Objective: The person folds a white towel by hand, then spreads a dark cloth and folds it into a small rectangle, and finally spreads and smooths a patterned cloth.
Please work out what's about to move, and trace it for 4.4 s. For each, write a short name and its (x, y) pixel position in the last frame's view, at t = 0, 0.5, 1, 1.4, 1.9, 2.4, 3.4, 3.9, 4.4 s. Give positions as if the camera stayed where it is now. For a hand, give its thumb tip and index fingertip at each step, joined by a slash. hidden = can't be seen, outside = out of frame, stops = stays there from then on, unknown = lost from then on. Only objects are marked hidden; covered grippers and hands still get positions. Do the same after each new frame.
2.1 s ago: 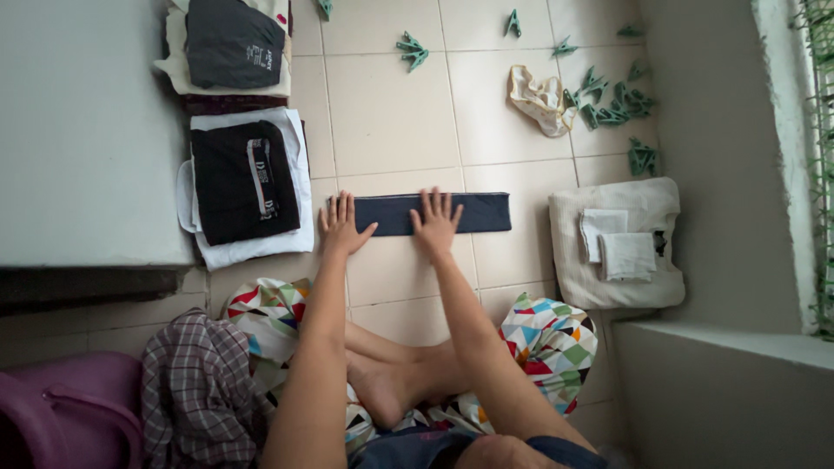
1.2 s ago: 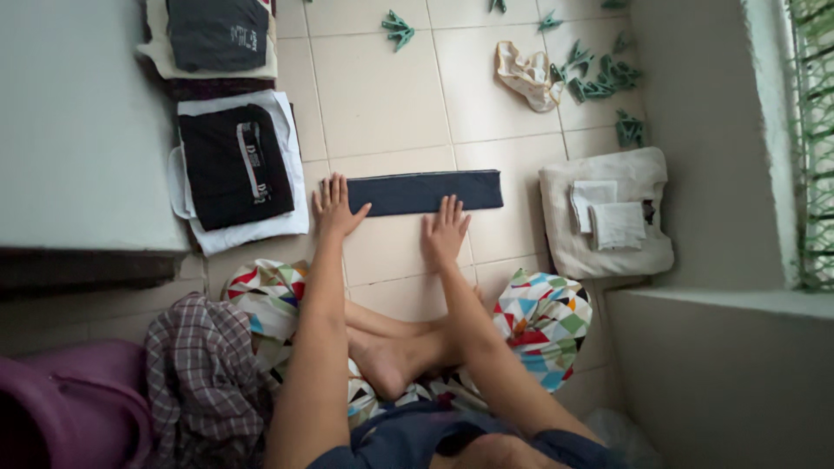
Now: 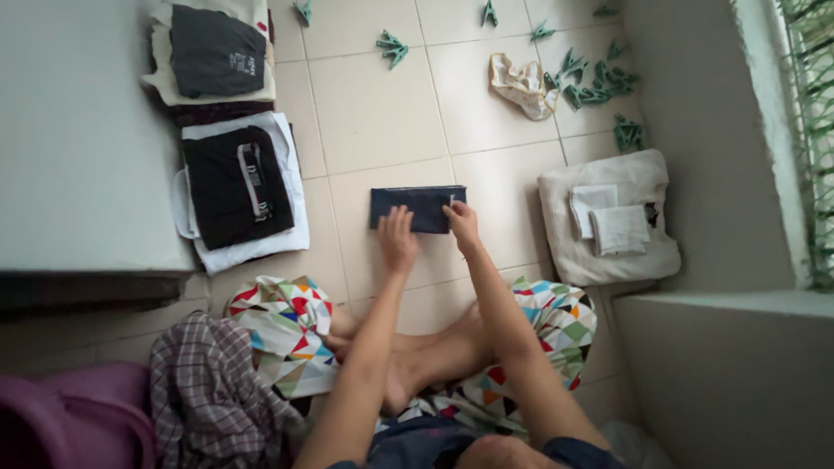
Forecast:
left hand: (410, 233)/(411, 212) (392, 225)/(389, 211) (395, 222)/(394, 211) (394, 221)/(394, 210) (399, 222)/(397, 202) (404, 217)/(398, 202) (409, 214)/(403, 194) (403, 212)/(397, 192) (404, 212)/(396, 192)
right hand: (441, 204)/(440, 204) (467, 187)/(467, 188) (469, 194)/(474, 193) (466, 195)/(476, 197) (472, 195)/(490, 182) (407, 198)/(415, 180) (404, 205)/(410, 181) (405, 203)/(410, 180) (404, 178)/(411, 154)

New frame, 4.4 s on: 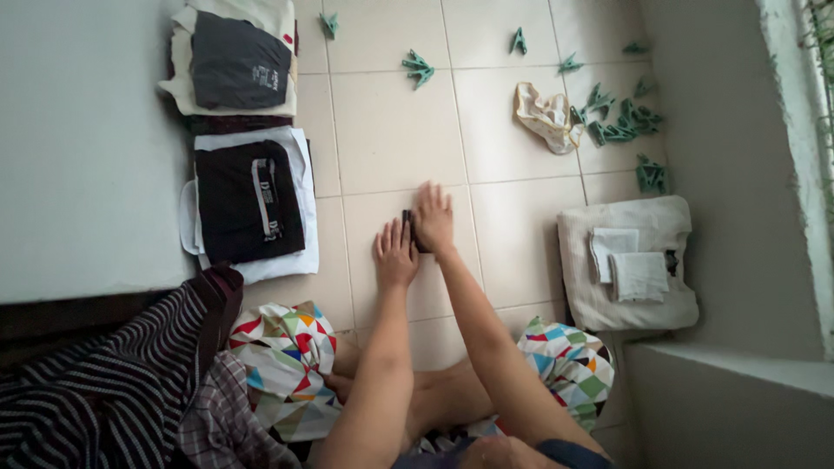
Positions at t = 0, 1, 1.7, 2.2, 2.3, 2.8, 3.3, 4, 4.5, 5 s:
right hand: (413, 208)/(423, 184) (410, 223)/(419, 218) (417, 228)/(411, 221) (420, 231)/(427, 207) (419, 226)/(432, 203) (411, 224)/(418, 199) (441, 202)/(452, 183) (421, 228)/(432, 202) (443, 213)/(469, 199) (444, 222)/(463, 205)

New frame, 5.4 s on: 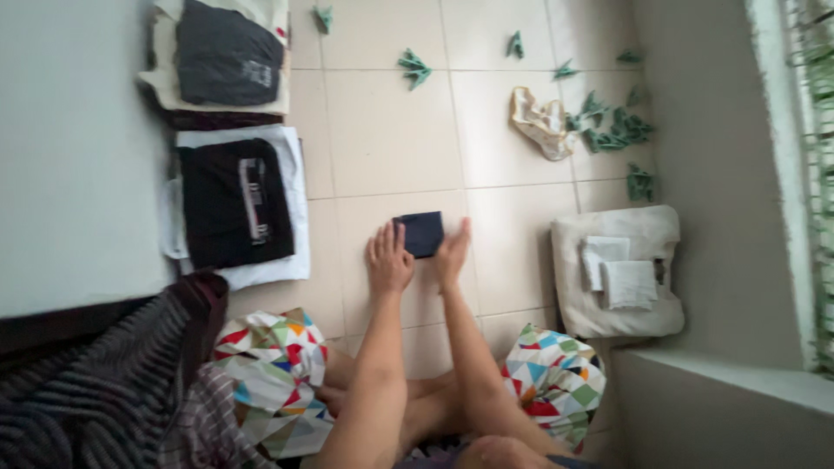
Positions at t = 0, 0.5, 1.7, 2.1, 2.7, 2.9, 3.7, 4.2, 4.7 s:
dark navy cloth: (420, 234) (429, 220) (470, 219) (501, 256) (477, 264) (470, 264) (465, 265) (465, 265) (454, 270)
left hand: (405, 251)/(401, 222) (399, 245)/(391, 223) (389, 249)/(382, 225) (454, 271)/(458, 261) (467, 255)/(478, 262) (443, 246)/(442, 253) (503, 278)/(501, 268) (478, 286)/(468, 257) (455, 300)/(442, 272)
right hand: (448, 233)/(463, 215) (405, 234)/(423, 209) (475, 223)/(475, 220) (495, 270)/(501, 265) (484, 273)/(487, 260) (497, 260)/(497, 255) (507, 263)/(504, 251) (503, 266)/(510, 258) (476, 270)/(477, 257)

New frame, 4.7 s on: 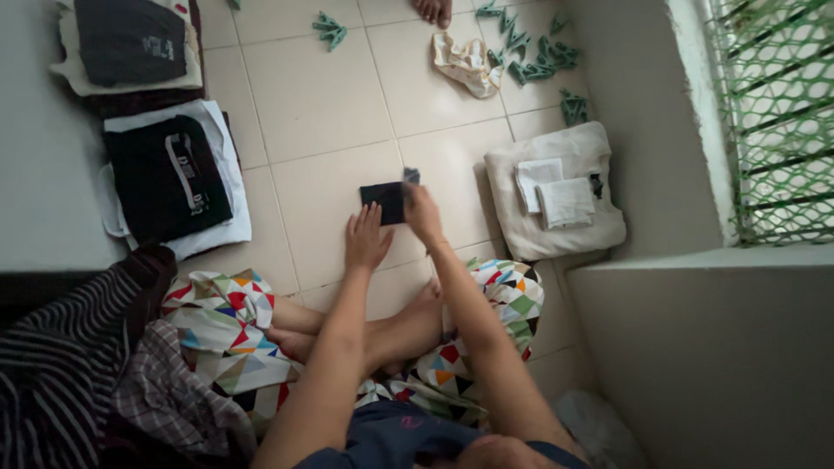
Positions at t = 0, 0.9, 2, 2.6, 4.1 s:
dark navy cloth: (387, 201) (387, 199) (378, 169) (375, 167) (369, 163)
left hand: (393, 230)/(377, 205) (380, 225)/(372, 203) (382, 208)/(358, 184) stops
right hand: (408, 198)/(406, 184) (386, 223)/(379, 200) (350, 163)/(349, 141) (352, 153)/(353, 130) (373, 155)/(393, 134)

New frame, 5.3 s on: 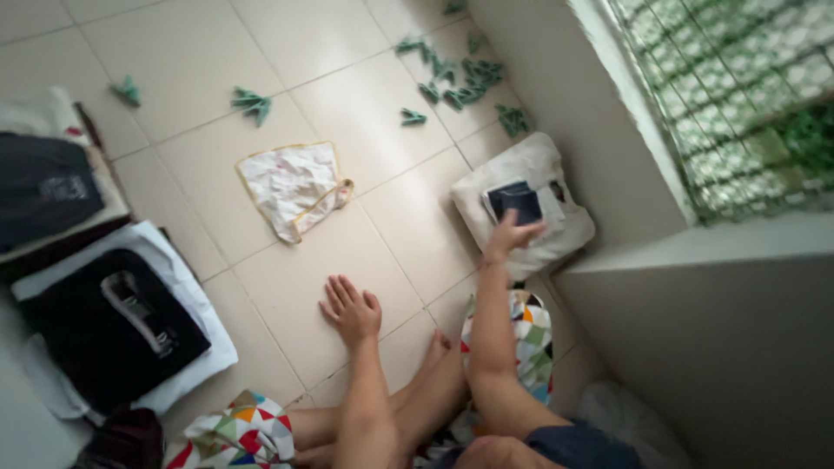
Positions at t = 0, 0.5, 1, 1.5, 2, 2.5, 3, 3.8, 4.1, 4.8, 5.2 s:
white patterned cloth with yellow trim: (294, 188) (294, 188) (294, 188) (294, 188) (294, 188) (294, 188) (294, 188) (344, 322) (364, 336) outside outside
green clothespin: (126, 91) (126, 91) (126, 91) (126, 91) (93, 58) (367, 73) hidden hidden hidden hidden hidden
left hand: (363, 292)/(337, 277) (316, 268)/(292, 251) (288, 243)/(277, 212) (286, 233)/(273, 204) (280, 237)/(271, 210) (280, 243)/(268, 213) (299, 252)/(279, 223) (326, 370)/(324, 364) (294, 447)/(290, 436) outside outside
right hand: (518, 203)/(549, 212) (352, 230)/(366, 209) (251, 109)/(246, 84) (336, 80)/(348, 56) (111, 123)/(106, 70) (335, 110)/(368, 82) (345, 266)/(351, 242) (360, 355)/(371, 346) (422, 392)/(427, 380) outside outside

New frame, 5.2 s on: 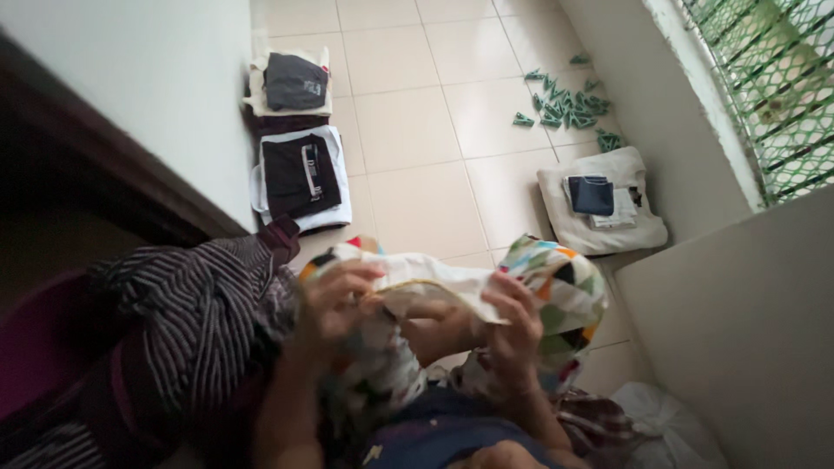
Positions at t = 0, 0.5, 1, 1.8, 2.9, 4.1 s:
white patterned cloth with yellow trim: (434, 283) (444, 214) (444, 151) (435, 179) (436, 193) (433, 182)
left hand: (373, 290)/(362, 288) (431, 169)/(425, 163) (417, 173)/(418, 163) (423, 181)/(416, 186) (407, 145)/(413, 131) (399, 179)/(405, 176)
right hand: (487, 312)/(482, 295) (503, 191)/(498, 186) (486, 164)/(485, 159) (466, 170)/(465, 162) (462, 143)/(457, 128) (470, 194)/(469, 188)

